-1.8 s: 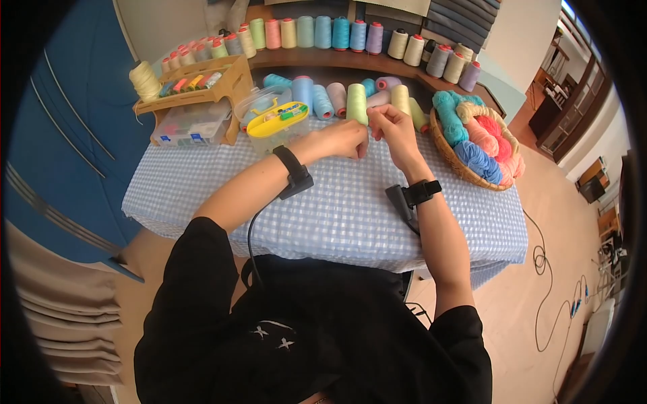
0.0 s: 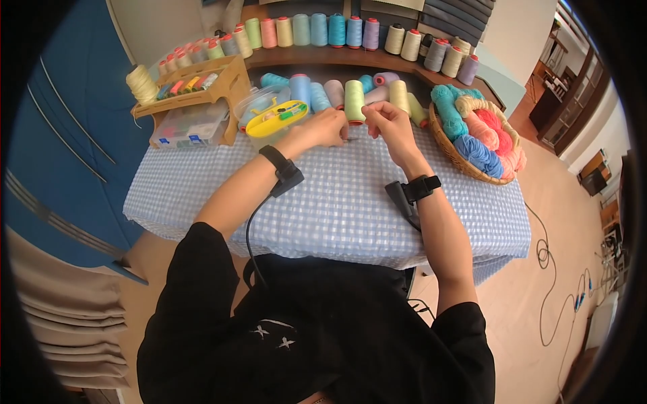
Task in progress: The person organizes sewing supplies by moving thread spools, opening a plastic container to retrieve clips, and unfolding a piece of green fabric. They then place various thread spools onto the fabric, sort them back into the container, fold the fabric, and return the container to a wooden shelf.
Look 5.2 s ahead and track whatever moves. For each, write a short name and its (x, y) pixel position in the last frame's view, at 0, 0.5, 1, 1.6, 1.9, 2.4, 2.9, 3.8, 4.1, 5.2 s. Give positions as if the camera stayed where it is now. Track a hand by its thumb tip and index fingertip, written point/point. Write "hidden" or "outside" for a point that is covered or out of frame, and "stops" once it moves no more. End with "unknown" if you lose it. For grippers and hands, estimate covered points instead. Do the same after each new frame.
small thread snips: (351, 140) (349, 140) (284, 110) (284, 119) (279, 119) (279, 119) (279, 119) hidden hidden hidden
clear plastic container lid: (258, 103) (258, 103) (258, 103) (258, 103) (258, 103) (267, 97) (263, 99) (276, 110) stops
left hand: (340, 142)/(342, 132) (334, 144)/(333, 135) (268, 120)/(264, 110) (270, 126)/(269, 119) (261, 107)/(260, 93) (272, 106)/(271, 81) (263, 90)/(266, 72) (285, 124)/(303, 100) (284, 134)/(305, 101) (299, 138)/(303, 103)

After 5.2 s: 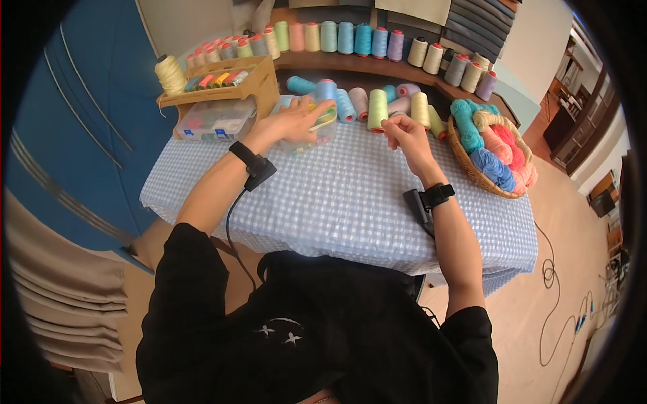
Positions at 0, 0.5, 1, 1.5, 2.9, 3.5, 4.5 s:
clear plastic container with yellow tray: (308, 129) (308, 129) (310, 132) (311, 130) (241, 51) stops
clear plastic container lid: (308, 114) (311, 116) (311, 118) (311, 117) (239, 37) hidden (239, 39)
left hand: (325, 140)/(330, 107) (319, 138)/(334, 100) (313, 139)/(337, 103) (309, 137)/(332, 104) (231, 51)/(256, 25) (291, 30)/(294, 14) (306, 96)/(303, 88)
right hand: (384, 122)/(383, 127) (385, 122)/(384, 128) (384, 123)/(383, 128) (384, 123)/(383, 128) (384, 126)/(382, 129) (384, 123)/(385, 129) (417, 116)/(416, 120)

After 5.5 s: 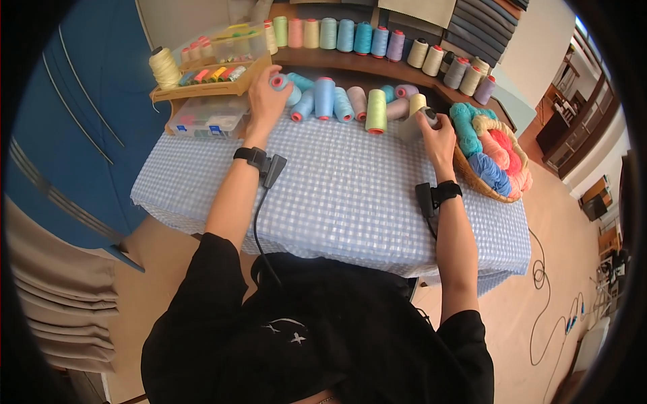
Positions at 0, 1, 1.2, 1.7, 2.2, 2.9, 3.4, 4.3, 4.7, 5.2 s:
light blue thread spool: (286, 90) (349, 137) stops
grey thread spool: (416, 125) (373, 145) stops
periwinkle blue thread spool: (323, 98) (323, 98) (323, 98) (323, 98) (326, 97) (315, 94) (320, 103) (322, 141) stops
light green thread spool: (376, 111) (376, 111) (376, 111) (376, 111) (378, 107) (400, 104) (416, 115) (403, 151) (397, 157) (399, 156)
left hand: (292, 84)/(279, 67) (354, 160)/(366, 125) (353, 163)/(366, 129) (324, 103)/(321, 90) (334, 128)/(333, 104) (320, 92)/(307, 80) (325, 96)/(325, 84) (350, 137)/(361, 106) (359, 153)/(366, 118) (356, 154)/(362, 120)
right hand: (417, 116)/(432, 117) (369, 155)/(374, 135) (371, 172)/(370, 147) (392, 143)/(384, 118) (387, 147)/(370, 124) (410, 110)/(416, 107) (398, 126)/(395, 113) (384, 140)/(393, 115) (364, 148)/(375, 118) (362, 150)/(377, 123)

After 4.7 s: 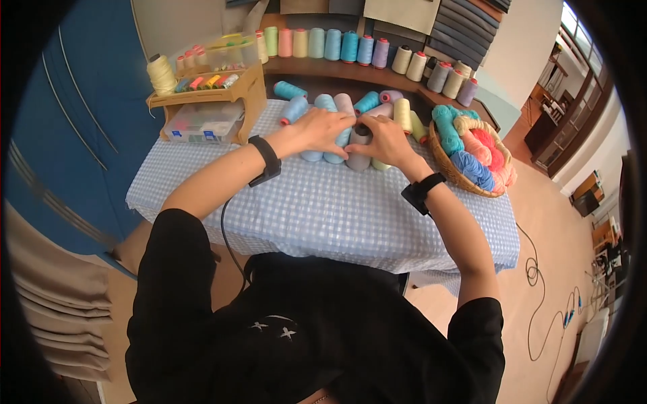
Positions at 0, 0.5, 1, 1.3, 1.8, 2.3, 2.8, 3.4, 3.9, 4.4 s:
light blue thread spool: (337, 142) (336, 140) (328, 41) (318, 44) (320, 56) (322, 49) (320, 48) (308, 46) (294, 42) (292, 42)
grey thread spool: (359, 147) (358, 146) (348, 45) (343, 44) (337, 56) (338, 53) (338, 53) (323, 50) (305, 48) (307, 45)
periwinkle blue thread spool: (311, 147) (311, 146) (308, 46) (303, 50) (304, 55) (303, 50) (301, 44) (293, 45) (279, 43) (274, 44)
light green thread spool: (381, 157) (383, 156) (367, 60) (361, 56) (355, 61) (356, 60) (360, 53) (339, 51) (320, 49) (323, 49)
left hand: (345, 154)/(351, 122) (343, 155)/(348, 124) (335, 39)/(332, 20) (327, 41)/(320, 26) (329, 43)/(323, 38) (326, 43)/(327, 27) (327, 57)/(290, 46) (312, 58)/(280, 45) (293, 57)/(270, 43) (281, 55)/(263, 47)
right hand: (350, 149)/(360, 121) (348, 152)/(362, 125) (336, 42)/(355, 29) (334, 40)/(348, 31) (331, 43)/(344, 42) (338, 51)/(345, 33) (344, 65)/(367, 45) (325, 61)/(344, 51) (307, 61)/(326, 47) (312, 60)/(331, 49)

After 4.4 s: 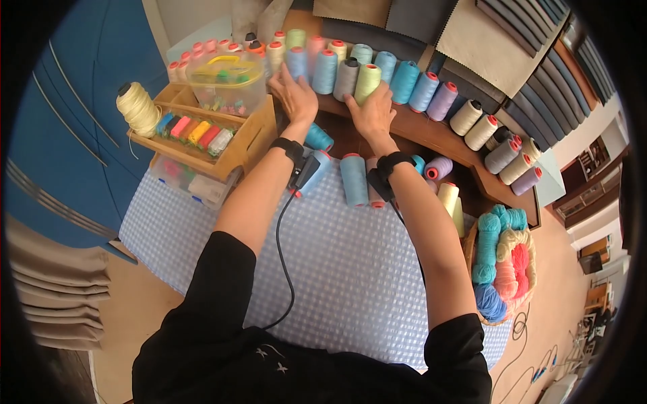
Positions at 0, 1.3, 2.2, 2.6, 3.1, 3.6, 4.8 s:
periwinkle blue thread spool: (314, 170) (314, 170) (329, 167) (344, 192) (333, 212) stops
pale pink thread spool: (374, 182) (374, 182) (379, 174) (404, 182) (360, 226) stops
turquoise thread spool: (318, 137) (318, 137) (318, 137) (318, 137) (318, 137) (318, 137) (318, 173)
light blue thread spool: (354, 180) (354, 180) (354, 180) (354, 180) (354, 180) (354, 180) (388, 193)
left hand: (306, 79)/(283, 63) (333, 145)/(331, 129) (330, 177)/(333, 148) (339, 204)/(355, 172) (333, 229)/(342, 200) (310, 205)/(329, 179) (319, 189)/(319, 158)
right hand: (348, 98)/(378, 85) (362, 132)/(365, 122) (375, 197)/(375, 173) (407, 179)/(412, 156) (361, 232)/(359, 207) (391, 194)/(374, 177) (387, 200)/(394, 174)

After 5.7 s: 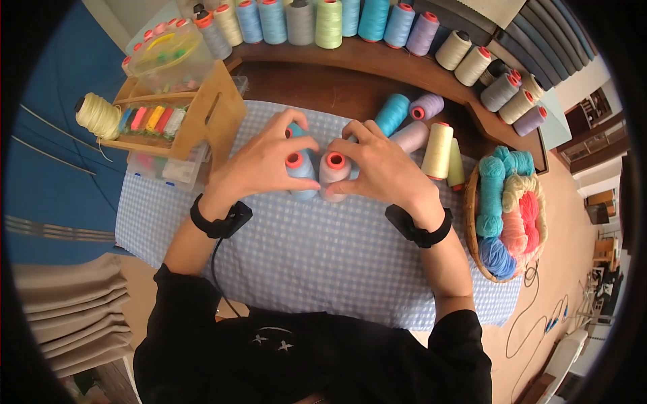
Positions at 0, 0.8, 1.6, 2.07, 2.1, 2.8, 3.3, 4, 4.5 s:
periwinkle blue thread spool: (300, 175) (360, 40) (380, 39) (381, 38) (381, 39) (387, 34) stops
pale pink thread spool: (335, 175) (398, 58) (408, 44) (408, 45) (408, 45) (412, 43) stops
turquoise thread spool: (296, 134) hidden hidden hidden hidden hidden (363, 21) stops
light blue thread spool: (354, 151) (424, 71) (427, 63) (427, 64) (427, 64) (433, 62) (436, 54) (440, 50) (440, 50)
left hand: (306, 186)/(313, 151) (382, 50)/(358, 11) (395, 42)/(387, 10) (394, 39)/(387, 10) (395, 39)/(386, 10) (390, 36)/(394, 7) (398, 40)/(401, 0) (397, 135)/(400, 110) (388, 124)/(396, 102)
right hand: (337, 191)/(335, 153) (398, 64)/(411, 37) (401, 42)/(416, 22) (401, 43)/(416, 22) (402, 44)/(416, 22) (408, 45)/(418, 20) (428, 42)/(451, 23) (440, 89)/(455, 82) (433, 149)/(443, 128)

